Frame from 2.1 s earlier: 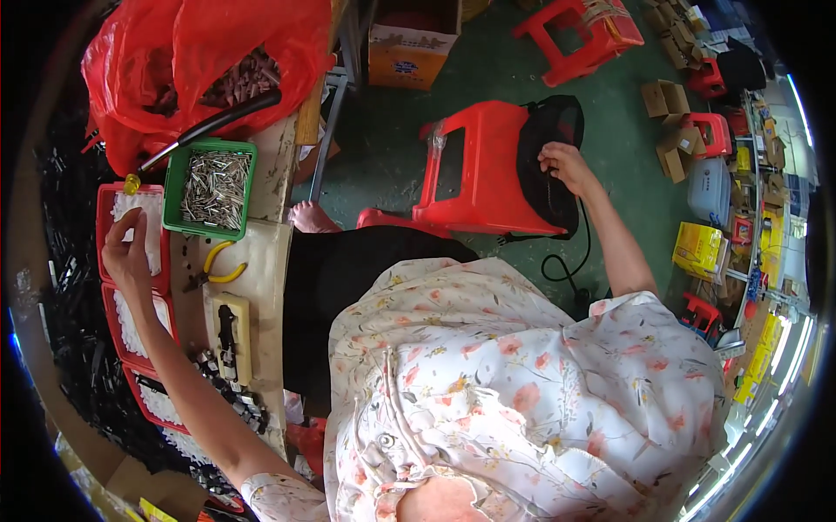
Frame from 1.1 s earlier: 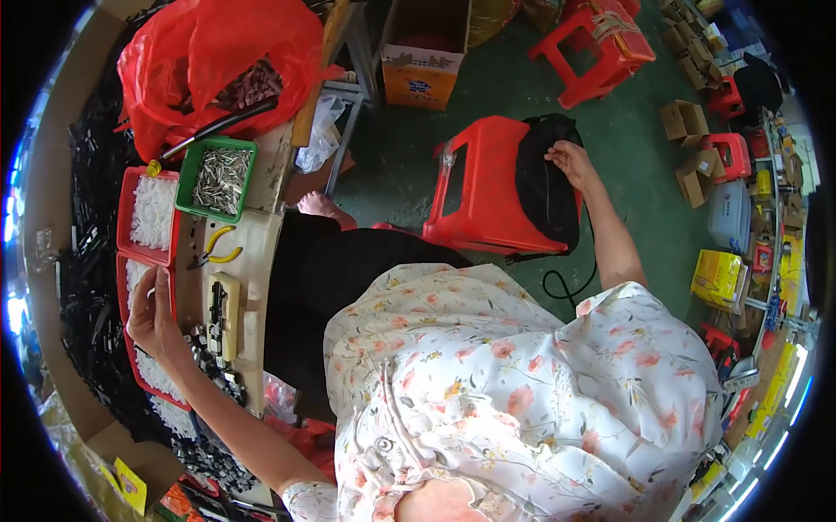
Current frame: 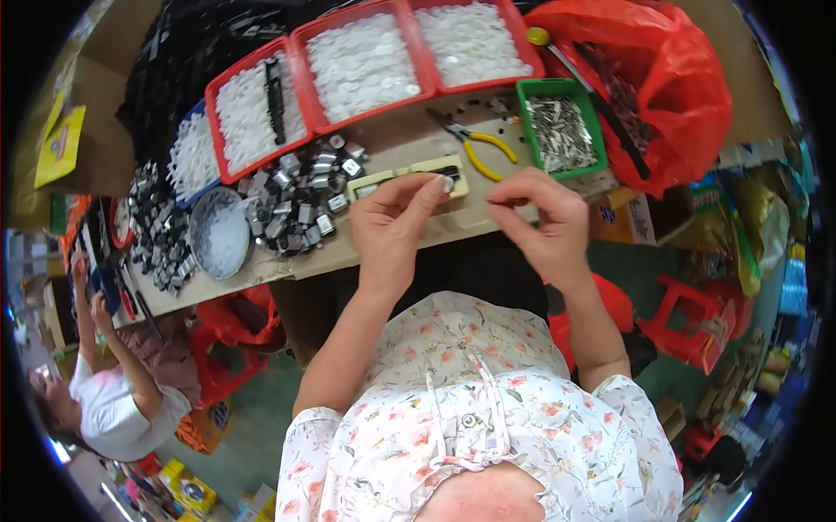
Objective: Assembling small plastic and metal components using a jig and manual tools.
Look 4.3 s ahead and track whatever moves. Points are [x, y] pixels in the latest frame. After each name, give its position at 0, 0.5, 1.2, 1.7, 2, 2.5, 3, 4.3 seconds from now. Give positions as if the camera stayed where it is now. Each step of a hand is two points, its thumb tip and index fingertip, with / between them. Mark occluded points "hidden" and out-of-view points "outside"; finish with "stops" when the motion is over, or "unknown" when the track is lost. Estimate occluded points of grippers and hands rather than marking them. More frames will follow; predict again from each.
small white plastic gear: [447, 184] [415, 182] [428, 194] [432, 204] [434, 196] [421, 185] [412, 187] hidden
thin metal pin: [485, 201] [462, 200] [430, 199] [434, 204] [436, 198] [424, 187] hidden hidden
left hand: [437, 184]/[437, 175] [407, 182]/[405, 176] [423, 199]/[417, 190] [414, 195]/[424, 185] [426, 202]/[429, 181] [411, 215]/[402, 192] [416, 218]/[415, 195] [400, 214]/[395, 189]

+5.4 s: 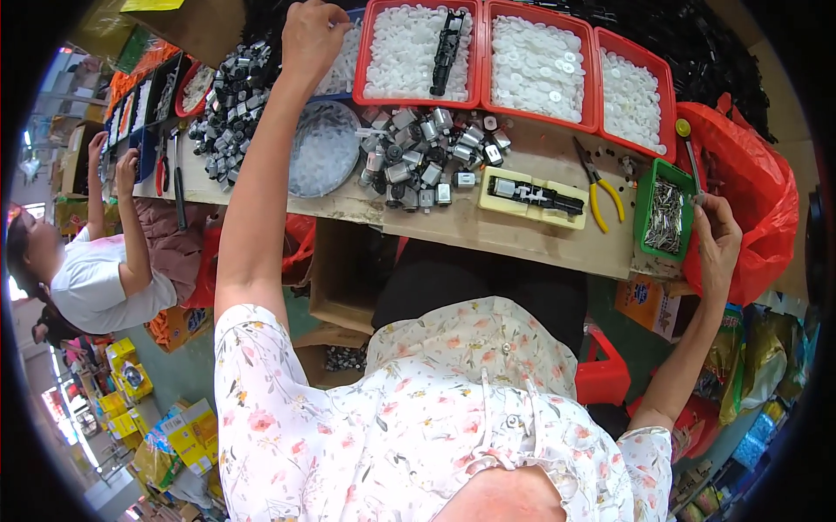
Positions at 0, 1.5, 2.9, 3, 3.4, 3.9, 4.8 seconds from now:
white plastic lever: hidden [464, 176] [539, 209] [541, 209] [537, 201] [547, 211] [545, 198]
small gray plastic piece: [699, 200] [524, 212] [565, 220] [566, 218] [579, 220] [571, 219] [569, 206]
left hand: [342, 25]/[337, 18] [442, 168]/[440, 157] [522, 201]/[519, 193] [525, 204]/[521, 199] [517, 194]/[512, 189] [529, 204]/[524, 198] [529, 195]/[533, 183]
right hand: [698, 207]/[697, 199] [534, 226]/[529, 207] [552, 240]/[558, 210] [558, 239]/[565, 209] [574, 241]/[583, 213] [564, 242]/[569, 214] [572, 226]/[577, 200]

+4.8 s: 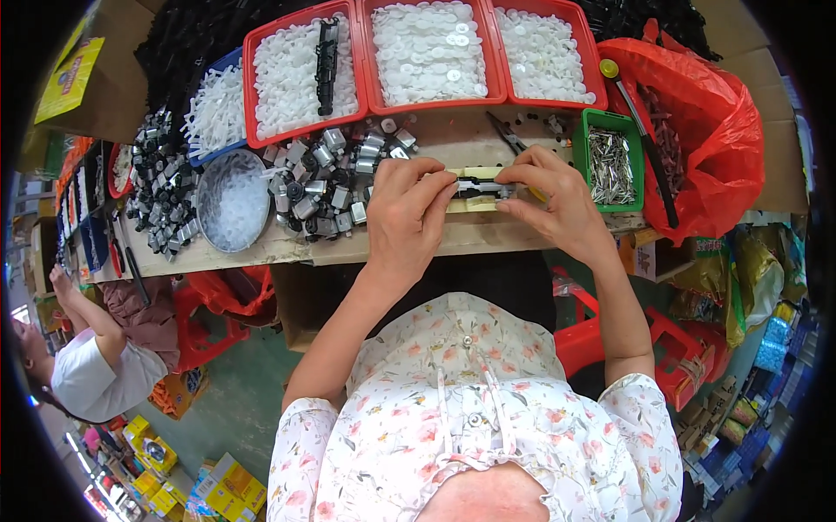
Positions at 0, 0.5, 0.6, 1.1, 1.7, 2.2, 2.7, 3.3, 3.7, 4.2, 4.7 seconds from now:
black plastic housing cover: hidden hidden hidden hidden [563, 31] [478, 173] [452, 189] [455, 188] [464, 188] [467, 190] [483, 155]
left hand: [449, 188]/[449, 174] [464, 198]/[465, 187] [464, 198]/[465, 188] [465, 195]/[467, 182] [465, 160]/[456, 125] [454, 168]/[461, 157] [395, 172]/[392, 150] [406, 187]/[402, 172] [445, 207]/[449, 184] [444, 209]/[451, 187] [416, 198]/[420, 179]
right hand: [506, 207]/[505, 178] [502, 206]/[505, 185] [503, 204]/[507, 183] [599, 16]/[612, 15] [564, 29]/outside [507, 186]/[511, 156] [470, 204]/[474, 176] [469, 199]/[471, 173] [471, 201]/[468, 172] [472, 205]/[468, 175] [496, 174]/[499, 144]

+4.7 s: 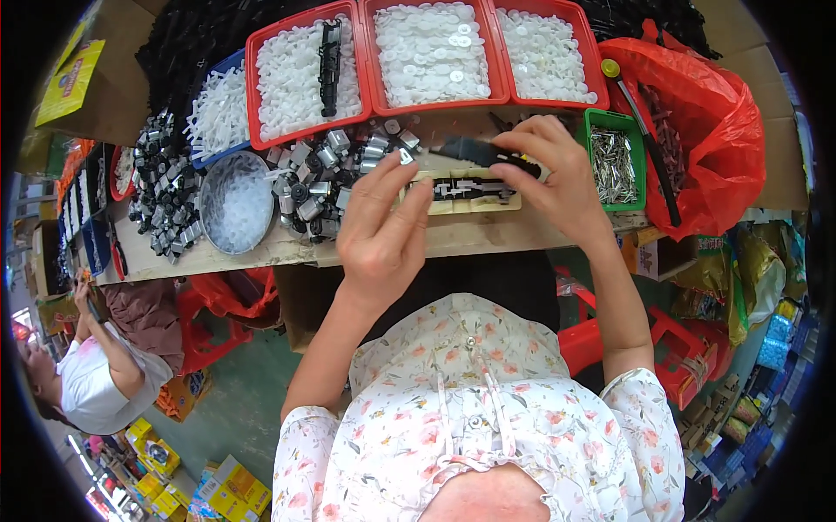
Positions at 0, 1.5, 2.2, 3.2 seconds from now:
yellow-headed mallet with black handle: [648, 138] [653, 138] [555, 222] [520, 212]
black plastic housing cover: [486, 155] [463, 183] stops
left hand: [420, 198]/[423, 180] [457, 207]/[465, 188] [463, 200]/[469, 186] [478, 229]/[478, 197]
right hand: [499, 174]/[502, 144] [642, 123]/[647, 112] [546, 226]/[541, 198] [502, 211]/[483, 173]

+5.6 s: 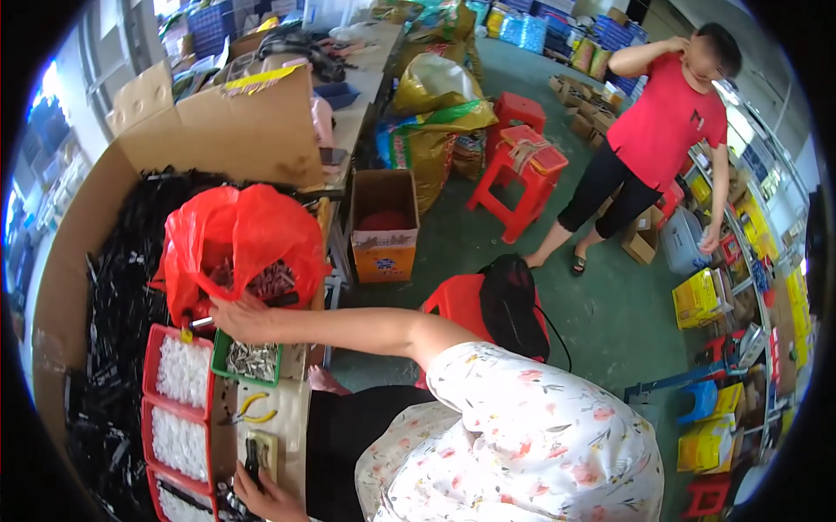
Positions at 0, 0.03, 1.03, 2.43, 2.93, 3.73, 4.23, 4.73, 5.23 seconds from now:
yellow-handled pliers: [248, 412] [248, 412] [246, 419] [286, 449] [284, 464] [306, 471] [244, 406] [240, 423] [240, 423]
black plastic housing half: [253, 467] [249, 469] [234, 508] [252, 518] outside outside hidden hidden hidden
black plastic housing half: [183, 497] [183, 497] [183, 497] [183, 497] [183, 497] [183, 497] [183, 497] [167, 486] [240, 464]
black plastic housing cover: [252, 463] [247, 465] [232, 507] [249, 518] outside outside hidden hidden hidden
left hand: [258, 461]/[238, 455] [256, 461]/[236, 455] [232, 467]/[253, 482] [269, 489]/[288, 482] [268, 514]/[294, 500] [309, 509]/[316, 509] [240, 518]/[236, 518] [185, 493]/[182, 497] [268, 483]/[254, 480]
right hand: [224, 320]/[225, 315] [223, 322]/[224, 316] [262, 413]/[242, 415] [298, 439]/[289, 441] [307, 452]/[287, 459] [317, 451]/[302, 461] [261, 409]/[249, 395] [254, 420]/[238, 409] [251, 474]/[240, 472]

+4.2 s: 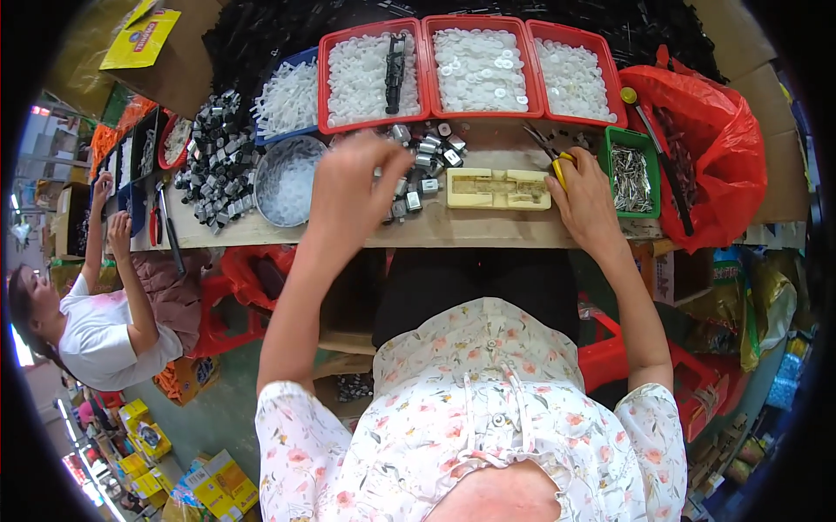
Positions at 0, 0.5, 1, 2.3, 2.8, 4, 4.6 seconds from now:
black plastic housing half: [395, 73] [398, 48] [516, 170] [495, 190] stops
small silver motor: hidden hidden hidden hidden [430, 199] [463, 185] [463, 186]
left hand: [404, 159]/[398, 152] [396, 74]/[382, 70] [495, 209]/[493, 187] [405, 225]/[406, 208] [415, 224]/[416, 196] [449, 219]/[458, 191] [367, 107]/[367, 92]
right hand: [553, 179]/[562, 163] [551, 177]/[557, 154] [512, 189]/[508, 170] [438, 202]/[432, 189] [447, 204]/[447, 185] [474, 202]/[474, 180] [626, 172]/[631, 162]

